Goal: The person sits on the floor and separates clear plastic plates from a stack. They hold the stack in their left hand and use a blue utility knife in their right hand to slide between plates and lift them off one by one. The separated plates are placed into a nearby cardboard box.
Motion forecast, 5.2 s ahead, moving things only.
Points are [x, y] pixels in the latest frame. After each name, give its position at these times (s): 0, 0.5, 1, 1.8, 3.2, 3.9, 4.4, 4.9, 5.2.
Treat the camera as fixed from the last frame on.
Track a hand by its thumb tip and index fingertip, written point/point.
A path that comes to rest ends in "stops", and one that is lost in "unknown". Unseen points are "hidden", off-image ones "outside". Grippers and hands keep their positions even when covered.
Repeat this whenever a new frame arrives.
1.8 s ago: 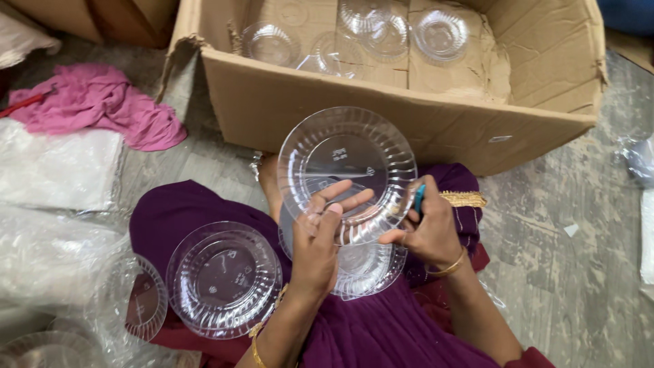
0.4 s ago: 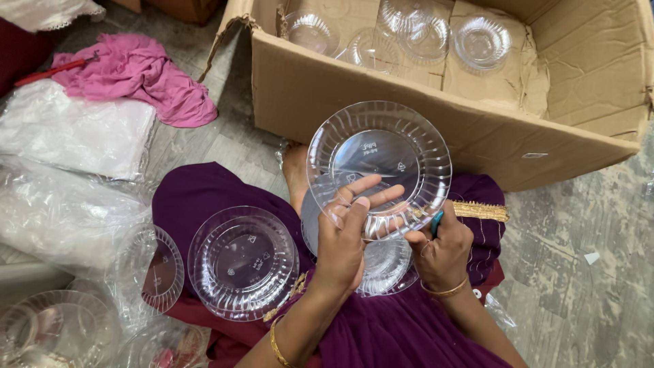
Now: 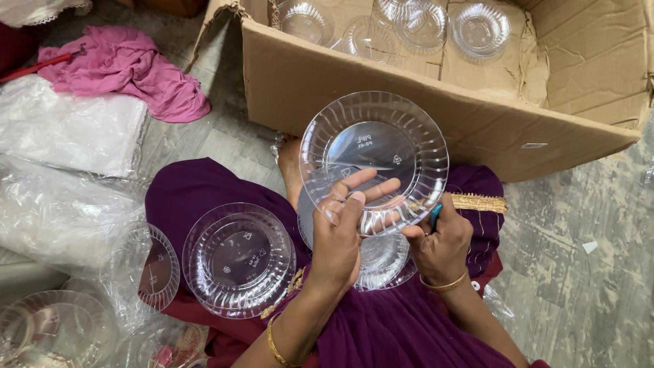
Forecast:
blue utility knife: [435, 215] [471, 193] [469, 196] [454, 221] [484, 232] [447, 226] [461, 220] stops
clear plastic plate: [374, 164] [390, 169] [393, 171] [239, 259] [212, 204] hidden hidden hidden hidden
small stack of clear plates: [239, 260] [239, 260] [239, 260] [239, 260] [213, 206] hidden hidden hidden hidden
clear plastic plate: [372, 245] [372, 245] [372, 245] [372, 245] [417, 190] [371, 181] [384, 173] [392, 169] [394, 173]
left hand: [359, 191]/[374, 171] [368, 198]/[386, 179] [370, 198]/[388, 182] [232, 231]/[228, 213] [172, 185]/[170, 180] [312, 170]/[299, 157] [321, 175]/[326, 151] [364, 203]/[356, 157] [360, 200]/[363, 165]
right hand: [403, 227]/[421, 212] [434, 237]/[461, 200] [432, 239]/[455, 208] [432, 223]/[440, 205] [454, 213]/[452, 194] [417, 208]/[405, 202] [433, 202]/[421, 196] [466, 205]/[452, 179] [458, 219]/[447, 207]

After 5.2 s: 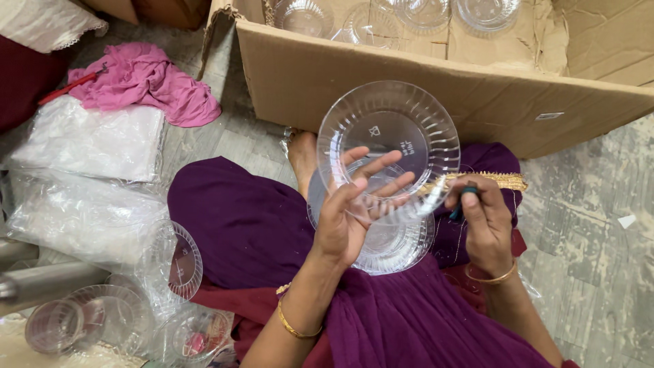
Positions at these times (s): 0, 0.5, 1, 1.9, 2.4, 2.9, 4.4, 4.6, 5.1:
blue utility knife: [465, 198] [470, 201] [474, 191] [463, 195] [458, 198] [456, 194] [421, 193] [419, 193] [445, 181]
clear plastic plate: [388, 151] [393, 156] [401, 161] [395, 161] [392, 162] [389, 159] [363, 148] [360, 148] [375, 145]
left hand: [362, 183]/[364, 150] [362, 179]/[358, 147] [366, 180]/[373, 154] [362, 182]/[365, 155] [359, 182]/[363, 154] [358, 180]/[357, 152] [348, 181]/[331, 153] [349, 181]/[324, 155] [369, 181]/[353, 156]
right hand: [466, 196]/[454, 185] [442, 229]/[456, 202] [424, 239]/[461, 189] [416, 233]/[449, 187] [417, 228]/[441, 181] [408, 227]/[442, 188] [395, 213]/[416, 191] [396, 208]/[412, 190] [391, 218]/[432, 176]

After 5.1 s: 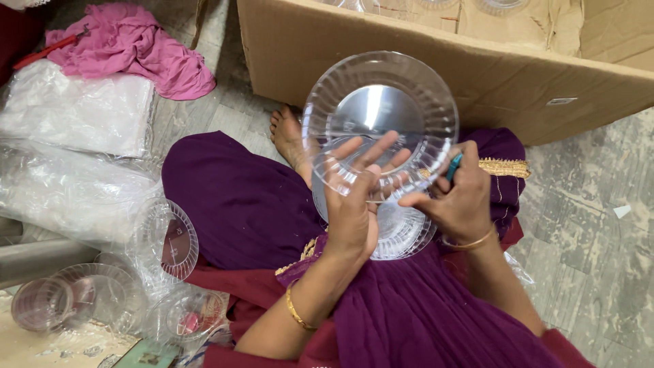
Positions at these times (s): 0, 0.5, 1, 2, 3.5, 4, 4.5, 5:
blue utility knife: [453, 168] [449, 176] [460, 170] [472, 171] [458, 164] [419, 176] [480, 158] [495, 153]
clear plastic plate: [380, 127] [382, 128] [389, 131] [387, 119] [384, 126] [354, 124] [379, 118] [405, 133]
left hand: [374, 165]/[358, 137] [379, 172]/[360, 132] [383, 172]/[368, 134] [370, 161]/[374, 136] [374, 169]/[376, 145] [364, 167]/[356, 144] [367, 164]/[368, 140] [371, 174]/[383, 152]
right hand: [395, 204]/[438, 162] [408, 211]/[438, 171] [412, 209]/[448, 166] [450, 180]/[462, 165] [415, 207]/[449, 161] [404, 193]/[414, 173] [445, 184]/[474, 157] [457, 227]/[492, 155]

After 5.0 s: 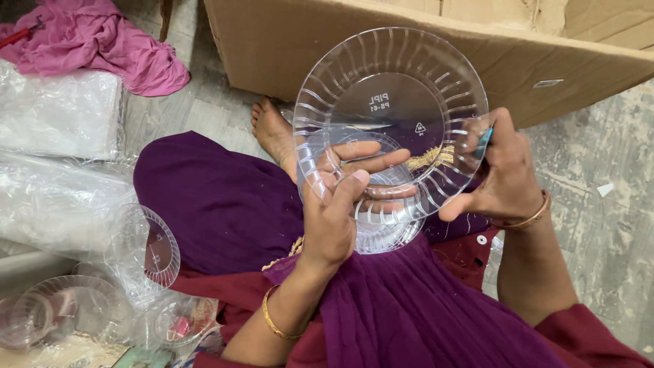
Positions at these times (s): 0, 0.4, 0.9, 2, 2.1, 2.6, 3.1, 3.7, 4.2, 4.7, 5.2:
blue utility knife: [483, 142] [488, 149] [489, 150] [468, 151] [466, 152] [457, 151] [449, 151] [435, 146] [449, 158] [455, 168] [404, 172]
clear plastic plate: [390, 126] [394, 126] [397, 126] [379, 113] [377, 115] [364, 101] [370, 110] [368, 144] [378, 187] stops
left hand: [357, 170]/[368, 146] [356, 169]/[368, 146] [358, 173]/[369, 147] [349, 167]/[358, 142] [347, 165]/[355, 140] [342, 148]/[346, 125] [310, 132]/[296, 94] [306, 149]/[300, 91] [358, 153]/[380, 116] [319, 141]/[330, 118] outside
right hand: [446, 219]/[479, 143] [447, 222]/[481, 141] [446, 222]/[482, 145] [437, 203]/[465, 154] [433, 199]/[453, 155] [454, 139]/[441, 122] [426, 137]/[422, 127] [407, 154]/[416, 98] [418, 161]/[405, 130] [424, 154]/[420, 129] [382, 172]/[381, 156]

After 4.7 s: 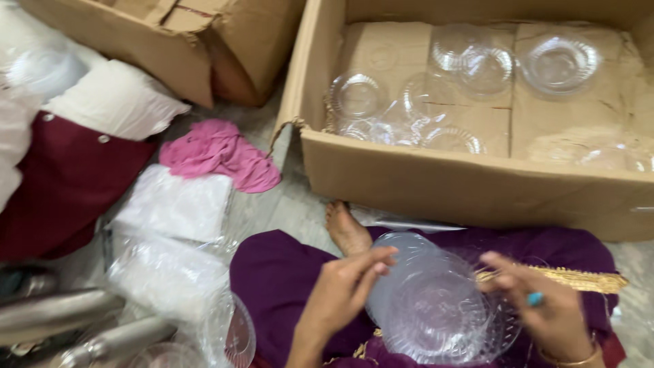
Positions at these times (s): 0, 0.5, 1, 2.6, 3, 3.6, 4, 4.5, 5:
blue utility knife: [533, 300] [472, 291] [469, 130] [491, 123] [490, 120] [534, 83] [552, 86] [537, 96] [568, 80]
clear plastic plate: [430, 98] [430, 98] [430, 98] hidden hidden [470, 105] [470, 108] [479, 123] [504, 89]
clear plastic plate: [358, 97] [358, 97] [358, 97] [358, 97] [358, 97] [358, 97] [376, 100] [478, 88] [506, 77]
clear plastic bag: hidden [428, 147] [428, 147] [506, 93] [548, 124] stops
left hand: [382, 265]/[393, 245] [365, 74]/[369, 65] [364, 117]/[366, 104] unknown
right hand: [494, 277]/[489, 249] [447, 286]/[446, 269] [465, 136]/[454, 130] [467, 134]/[456, 121] [463, 132]/[460, 124] [507, 84]/[510, 85] [519, 81]/[515, 82] [502, 85]/[512, 85] [532, 66]/[533, 72]

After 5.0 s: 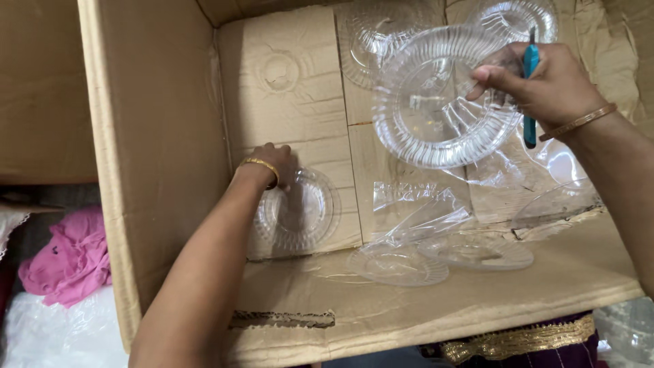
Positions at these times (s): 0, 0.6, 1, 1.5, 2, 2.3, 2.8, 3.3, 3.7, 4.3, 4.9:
blue utility knife: [530, 90] [577, 68] [555, 89] [589, 62] [607, 89] [539, 85] [464, 64] outside [532, 51] outside [567, 132]
clear plastic plate: [448, 99] [491, 57] [474, 82] [497, 57] [554, 14] [464, 74] [314, 145] [288, 125] [300, 133] [309, 107] [257, 57]
clear plastic plate: [448, 97] [491, 55] [474, 80] [498, 54] [554, 11] [464, 72] [313, 147] [288, 130] [299, 137] [310, 106] [259, 56]
clear plastic plate: [294, 208] [369, 140] [464, 83] [496, 57] [553, 14] [464, 74] [315, 139] [289, 114] [302, 122] [306, 100] [251, 58]
clear plastic plate: [300, 212] [300, 212] [300, 212] [300, 212] [365, 111] [406, 105] [315, 138] [290, 111] [303, 119] [304, 99] [246, 61]
stack of clear plastic plates: [513, 26] [513, 26] [513, 26] [513, 26] [513, 26] [513, 26] [513, 26] [513, 26] [474, 50] [393, 29] [264, 51]
left hand: [290, 191]/[291, 167] [360, 121]/[375, 102] [350, 107]/[365, 107] [315, 136]/[309, 116] [318, 92]/[332, 62] [349, 67]/[367, 51] [281, 132]/[273, 88] [252, 106]/[240, 64] [267, 113]/[260, 75] [241, 65]/[234, 30] [205, 79]/[158, 23]
right hand: [480, 73]/[482, 78] [536, 37]/[535, 40] [514, 55]/[506, 62] [540, 33]/[548, 24] outside [499, 53]/[494, 62] [432, 73]/[442, 68] outside [479, 48]/[510, 27] outside [548, 165]/[528, 141]

